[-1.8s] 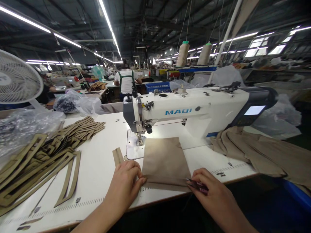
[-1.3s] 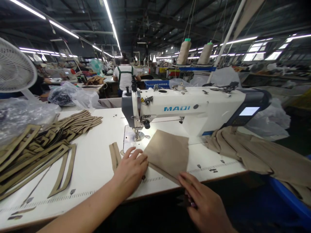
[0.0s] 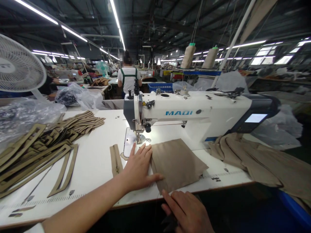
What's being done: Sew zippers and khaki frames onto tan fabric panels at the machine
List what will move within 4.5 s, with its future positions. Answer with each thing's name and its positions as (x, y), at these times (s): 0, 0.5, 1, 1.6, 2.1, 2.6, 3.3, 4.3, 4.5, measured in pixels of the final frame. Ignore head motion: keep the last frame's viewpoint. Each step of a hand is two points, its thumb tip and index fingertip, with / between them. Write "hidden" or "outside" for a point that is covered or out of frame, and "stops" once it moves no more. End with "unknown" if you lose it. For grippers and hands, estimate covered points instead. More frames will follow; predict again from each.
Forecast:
thread snips: (170, 222) (170, 223) (178, 200) (172, 192) (171, 192) (168, 192) (173, 186) (175, 192) (169, 222)
left hand: (164, 178)/(155, 152) (144, 143)/(149, 142) (164, 181)/(159, 152) (166, 183)/(157, 153) (166, 183)/(157, 153) (167, 184)/(157, 153) (164, 182)/(157, 153) (168, 182)/(157, 153) (170, 185)/(158, 152)
right hand: (168, 205)/(163, 194) (168, 202)/(162, 192) (177, 206)/(173, 184) (177, 195)/(172, 187) (176, 195)/(171, 188) (174, 195)/(170, 188) (166, 184)/(173, 192) (176, 189)/(173, 193) (170, 206)/(163, 193)

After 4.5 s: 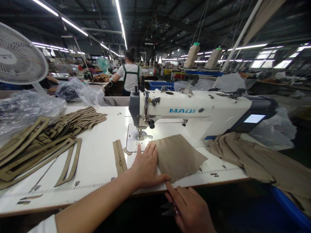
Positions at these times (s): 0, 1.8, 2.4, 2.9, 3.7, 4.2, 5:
tan fabric panel: (177, 157) (168, 155) (166, 152) (165, 148) (169, 153) (168, 154) (166, 148)
khaki zipper: (120, 159) (127, 183) (148, 159) (147, 156) (148, 160) (148, 159) (146, 156)
thread snips: (171, 210) (157, 166) (159, 167) (160, 166) (162, 165) (161, 166) (154, 161)
left hand: (171, 178)/(160, 147) (117, 199)/(130, 183) (145, 155)/(148, 153) (143, 151)/(147, 148) (146, 165)/(148, 149) (145, 175)/(149, 149) (142, 152)/(146, 148)
right hand: (172, 196)/(165, 185) (157, 162)/(148, 154) (158, 161)/(147, 153) (156, 157)/(149, 153) (160, 164)/(148, 155) (155, 164)/(147, 158) (151, 160)/(144, 148)

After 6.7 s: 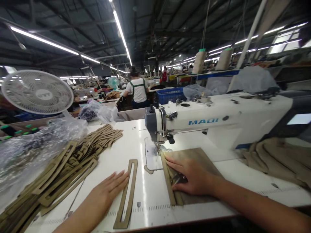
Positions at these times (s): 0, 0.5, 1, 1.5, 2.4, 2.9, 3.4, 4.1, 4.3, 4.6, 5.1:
tan fabric panel: (193, 170) (192, 169) (194, 172) (195, 168) (192, 167) (192, 167) (193, 167) (187, 159) stops
khaki zipper: (169, 176) (169, 175) (169, 179) (169, 177) hidden hidden hidden (164, 168) (166, 168) (166, 166) (167, 169)
khaki rectangular frame: (127, 192) (138, 214) (150, 202) (169, 181) (154, 172) (157, 175) (159, 178) (165, 172) (168, 172) (169, 174) (170, 176)
thread snips: (179, 179) (179, 177) (179, 182) (181, 181) hidden hidden hidden (173, 171) (176, 173) (175, 171) (175, 170)
left hand: (115, 190)/(131, 180) (132, 223)/(141, 200) (145, 183)/(153, 177) (164, 160)/(167, 157) unknown
right hand: (174, 189)/(166, 162) (174, 189)/(166, 162) (175, 191)/(167, 164) (177, 188)/(165, 170) (167, 172)/(164, 167) unknown

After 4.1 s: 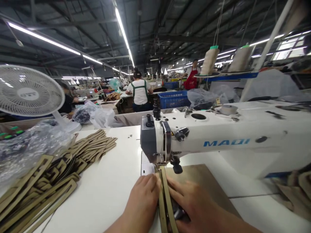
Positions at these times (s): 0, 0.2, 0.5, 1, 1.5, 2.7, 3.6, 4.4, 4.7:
tan fabric panel: (198, 194) (200, 195) (200, 196) (199, 197) (200, 198) (191, 188) (193, 184) (188, 174) (188, 174)
khaki zipper: (166, 204) (168, 204) (169, 202) (170, 207) (169, 204) (165, 189) (165, 188) (163, 177) (164, 179)
khaki rectangular frame: (166, 202) (168, 201) (170, 204) (171, 207) (169, 203) (165, 187) (165, 188) (164, 177) (165, 179)
thread snips: (179, 212) (183, 216) (182, 214) (182, 212) (182, 209) outside outside (180, 218) (185, 194)
left hand: (163, 191)/(165, 185) (164, 192)/(166, 183) (163, 192)/(166, 188) (161, 193)/(165, 189) (160, 189)/(163, 183) (159, 203)/(167, 202) (163, 215)/(170, 211) (162, 194)/(167, 193) (161, 192)/(166, 191)
right hand: (176, 219)/(158, 189) (179, 221)/(160, 187) (174, 222)/(160, 186) (177, 219)/(161, 186) (175, 217)/(163, 182) (188, 227)/(170, 210) outside/(169, 218) (182, 211)/(168, 200) (175, 195)/(174, 185)

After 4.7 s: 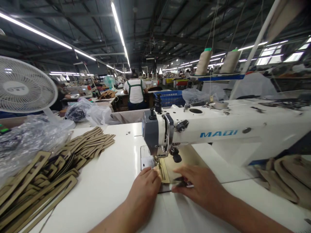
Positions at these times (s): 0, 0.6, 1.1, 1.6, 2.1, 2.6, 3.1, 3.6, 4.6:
tan fabric panel: (185, 164) (186, 162) (187, 165) (185, 163) (185, 162) (185, 162) (184, 162) (184, 161) (179, 153)
khaki rectangular frame: (163, 170) (164, 169) (163, 168) (162, 167) (162, 169) (163, 169) (160, 170) (161, 167) (157, 163)
thread snips: (182, 182) hidden hidden (175, 192) (176, 194) (177, 196) (170, 195) (168, 187) (165, 172)
left hand: (160, 182)/(165, 181) (160, 183)/(165, 178) (160, 184)/(164, 180) (157, 177)/(161, 175) (161, 185)/(165, 183) (163, 188)/(165, 182) (162, 189)/(165, 187) (160, 183)/(163, 182) (155, 169)/(158, 170)
right hand: (173, 183)/(172, 175) (166, 165)/(164, 164) (164, 154)/(167, 156) (179, 189)/(165, 183) (181, 190)/(170, 189) (181, 193)/(170, 192) (171, 187)/(161, 186) (169, 181)/(162, 179) (165, 166)/(158, 165)

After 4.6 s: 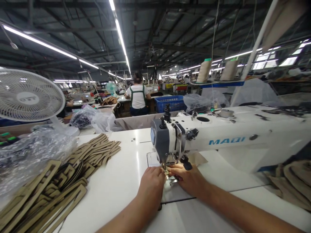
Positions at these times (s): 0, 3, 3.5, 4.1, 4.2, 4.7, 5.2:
tan fabric panel: (187, 160) (214, 232) outside (209, 227) (206, 225) (201, 214) (205, 163)
khaki zipper: hidden (201, 195) (182, 197) hidden hidden hidden (186, 175)
khaki rectangular frame: (166, 170) (201, 196) (182, 194) (178, 186) (180, 185) (181, 180) (186, 175)
thread snips: (174, 180) outside (195, 206) (187, 183) (190, 182) (190, 181) (199, 185)
left hand: (165, 176)/(167, 177) (184, 228)/(180, 197) (170, 188)/(173, 195) (173, 192)/(171, 189) (170, 188)/(171, 188) (168, 199)/(171, 185) (205, 219)/(203, 211)
right hand: (174, 174)/(166, 172) (242, 214)/(225, 203) (197, 205)/(191, 201) (189, 191)/(195, 193) (193, 202)/(193, 191) (195, 184)/(196, 187) (211, 183)/(195, 179)

